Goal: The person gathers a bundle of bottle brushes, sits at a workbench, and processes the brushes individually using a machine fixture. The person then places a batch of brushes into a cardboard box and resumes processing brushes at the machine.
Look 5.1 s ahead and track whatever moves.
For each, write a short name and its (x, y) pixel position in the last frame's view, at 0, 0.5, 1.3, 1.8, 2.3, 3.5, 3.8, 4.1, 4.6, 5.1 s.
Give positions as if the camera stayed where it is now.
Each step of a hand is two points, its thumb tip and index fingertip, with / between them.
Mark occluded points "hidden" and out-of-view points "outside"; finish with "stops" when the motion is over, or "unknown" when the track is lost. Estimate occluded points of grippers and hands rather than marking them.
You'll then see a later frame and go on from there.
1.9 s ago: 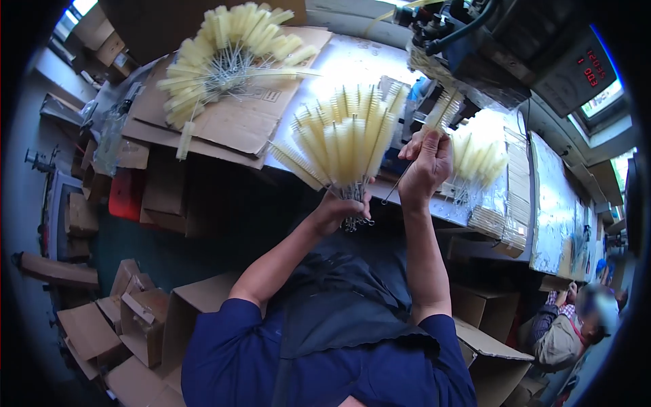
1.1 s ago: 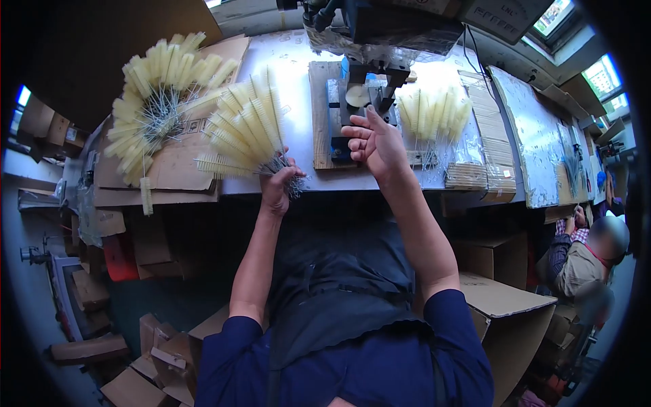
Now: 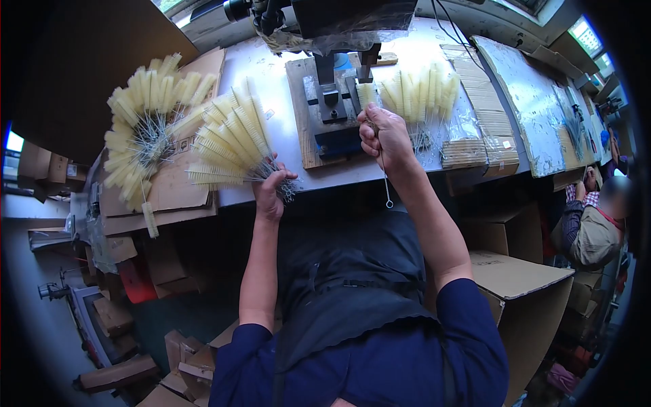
bundle of yellow bottle brushes: (236, 144) (240, 145) (271, 159) (246, 159) (239, 144) stops
yellow bottle brush: (374, 126) (398, 125) hidden hidden hidden hidden hidden hidden hidden hidden
yellow bottle brush: hidden hidden (316, 131) (339, 139) (328, 96) (379, 126) (382, 127) (378, 125) (383, 125) (394, 107)
left hand: (283, 172)/(277, 154) (285, 172)/(279, 155) (310, 218)/(311, 185) (288, 194)/(285, 172) (286, 173)/(280, 154) (286, 172)/(280, 155) (286, 172)/(281, 155) (286, 172)/(281, 156) (285, 171)/(280, 154) (285, 178)/(282, 156)
right hand: (371, 104)/(363, 118) (389, 101)/(382, 114) (303, 129)/(306, 130) (341, 131)/(330, 147) (354, 97)/(326, 117) (374, 103)/(369, 118) (376, 108)/(373, 126) (375, 110)/(369, 127) (378, 106)/(372, 123) (393, 99)/(393, 96)

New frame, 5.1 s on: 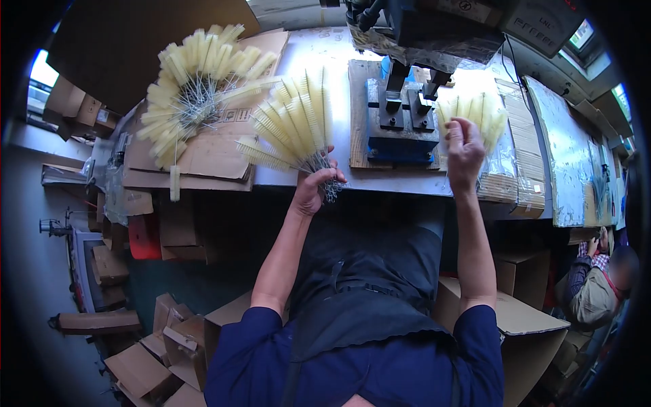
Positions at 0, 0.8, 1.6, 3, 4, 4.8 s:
yellow bottle brush: hidden (407, 144) (410, 109) (444, 147) hidden hidden
yellow bottle brush: hidden hidden hidden hidden (375, 141) (397, 131)
left hand: (333, 172)/(333, 149) (337, 184)/(335, 162) (332, 167)/(327, 150) (334, 166)/(330, 151) (340, 173)/(339, 160) (340, 161)/(335, 151)
right hand: (452, 122)/(452, 119) (418, 125)/(398, 132) (411, 96)/(384, 110) (442, 124)/(437, 137) (375, 129)/(363, 137) (406, 108)/(387, 122)

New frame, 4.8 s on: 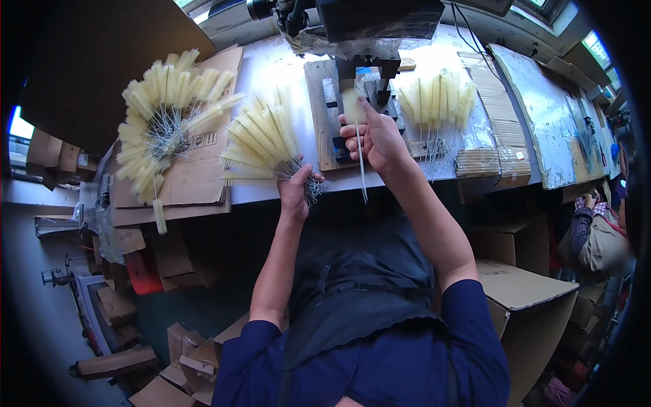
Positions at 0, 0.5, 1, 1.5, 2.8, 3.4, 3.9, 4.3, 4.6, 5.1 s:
bundle of yellow bottle brushes: (264, 141) (263, 141) (264, 143) (265, 145) (245, 157) (128, 189) (123, 202) (265, 185) (253, 216) (213, 350)
yellow bottle brush: (357, 127) (348, 127) (369, 136) (386, 132) hidden hidden hidden hidden hidden hidden
yellow bottle brush: hidden hidden hidden hidden hidden hidden hidden (313, 173) (362, 177) (276, 242)
large open cardboard box: (232, 330) (232, 330) (232, 330) (232, 330) (232, 330) (232, 330) (232, 330) (232, 330) (232, 330) (262, 392)
left hand: (309, 167)/(302, 158) (308, 167)/(301, 159) (307, 166)/(302, 157) (307, 166)/(302, 158) (286, 183)/(283, 177) (156, 189)/(154, 187) (162, 199)/(157, 196) (315, 227)/(313, 217) (288, 256)/(292, 253) (237, 357)/(232, 361)
right hand: (361, 102)/(345, 120) (345, 98)/(333, 114) (371, 114)/(356, 137) (392, 114)/(398, 137) (472, 103)/(480, 97) (420, 147)/(415, 143) (399, 168)/(393, 169) (317, 181)/(308, 187) (358, 158)/(352, 164) (265, 230)/(268, 238)

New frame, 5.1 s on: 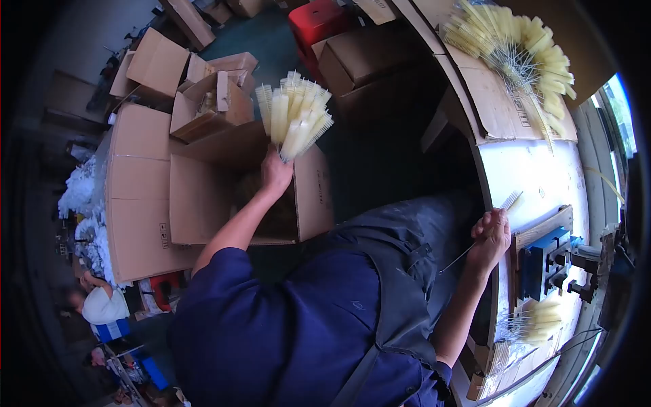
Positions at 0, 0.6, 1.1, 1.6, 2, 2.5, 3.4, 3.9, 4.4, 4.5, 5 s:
bundle of yellow bottle brushes: (292, 119) (312, 128) (359, 103) (431, 104) (427, 108) (394, 95) (385, 142) (412, 130) (405, 112) (405, 109) (512, 160)
yellow bottle brush: (492, 221) (487, 236) (487, 248) (485, 261) (481, 257) (472, 259) (471, 262) (474, 256) (498, 278) (511, 292) (547, 280)
large open cardboard box: (244, 188) (245, 181) (282, 161) (352, 149) (361, 147) (350, 150) (395, 136) stops
left hand: (290, 152)/(280, 145) (296, 159)/(289, 153) (345, 135)/(337, 127) (417, 134)/(409, 124) (412, 137)/(406, 133) (410, 127)/(406, 121) (405, 160)/(406, 154) (432, 152)/(432, 144) (418, 146)/(417, 142) (412, 146)/(410, 142) (500, 211)/(503, 209)
right hand: (506, 212)/(494, 211) (500, 225)/(490, 226) (498, 238)/(488, 238) (494, 251)/(486, 251) (487, 248)/(478, 250) (476, 252)/(468, 254) (476, 255)/(467, 258) (479, 250)/(470, 253) (507, 276)/(493, 274) (520, 290)/(508, 285) (561, 276)/(553, 273)

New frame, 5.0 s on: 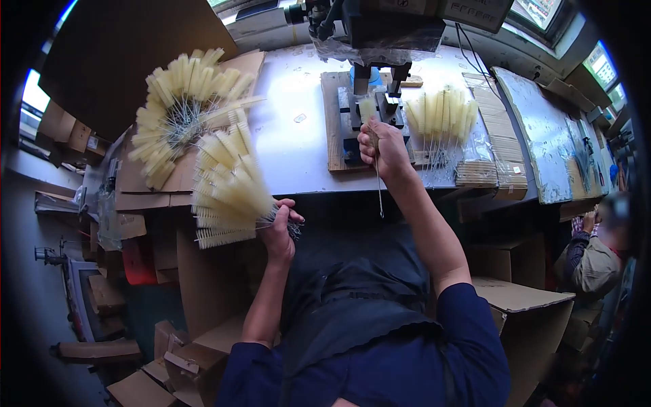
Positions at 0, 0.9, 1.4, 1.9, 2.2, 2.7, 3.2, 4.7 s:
bundle of yellow bottle brushes: (234, 191) (265, 137) (268, 135) (271, 134) (273, 131) (265, 134) (289, 152) (272, 144)
yellow bottle brush: (372, 139) (361, 124) (400, 138) (399, 137) (407, 137) (436, 116) hidden hidden
yellow bottle brush: hidden hidden hidden hidden hidden hidden (325, 151) (367, 147)
left hand: (284, 207)/(283, 204) (307, 157)/(302, 154) (307, 159)/(303, 152) (309, 159)/(304, 151) (310, 159)/(307, 152) (300, 157)/(302, 156) (322, 197)/(329, 185) (316, 166)/(313, 164)
right hand: (371, 117)/(365, 130) (356, 101)/(348, 110) (403, 119)/(397, 133) (403, 116)/(398, 126) (412, 118)/(402, 129) (441, 103)/(447, 102) (323, 144)/(323, 148) (372, 125)/(361, 132)

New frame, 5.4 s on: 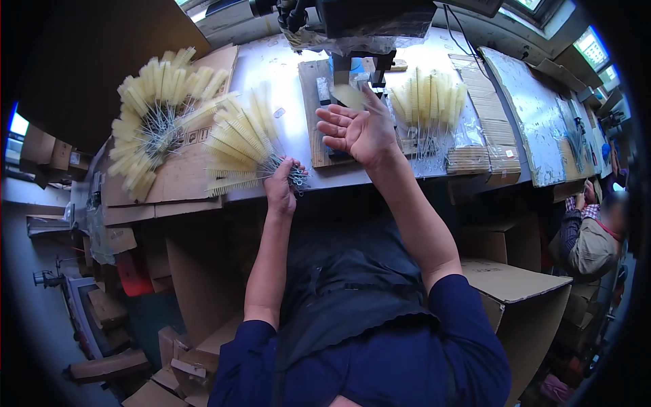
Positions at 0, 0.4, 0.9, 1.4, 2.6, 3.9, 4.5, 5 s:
bundle of yellow bottle brushes: (247, 144) (248, 142) (250, 142) (250, 145) (243, 161) (253, 147) stops
yellow bottle brush: (355, 101) (356, 137) (385, 127) (408, 122) hidden hidden hidden hidden
yellow bottle brush: hidden hidden hidden hidden (356, 137) (351, 128) (386, 129) (389, 130)
left hand: (290, 158)/(289, 157) (290, 158)/(289, 159) (291, 159)/(288, 158) (291, 160)/(287, 156) (286, 174)/(285, 172) (296, 164)/(292, 163) stops
right hand: (355, 90)/(331, 106) (355, 117)/(345, 132) (383, 108)/(375, 121) (403, 100)/(396, 114) (361, 111)/(345, 118) (347, 106)/(340, 122) (386, 112)/(378, 127) (385, 105)/(380, 120)

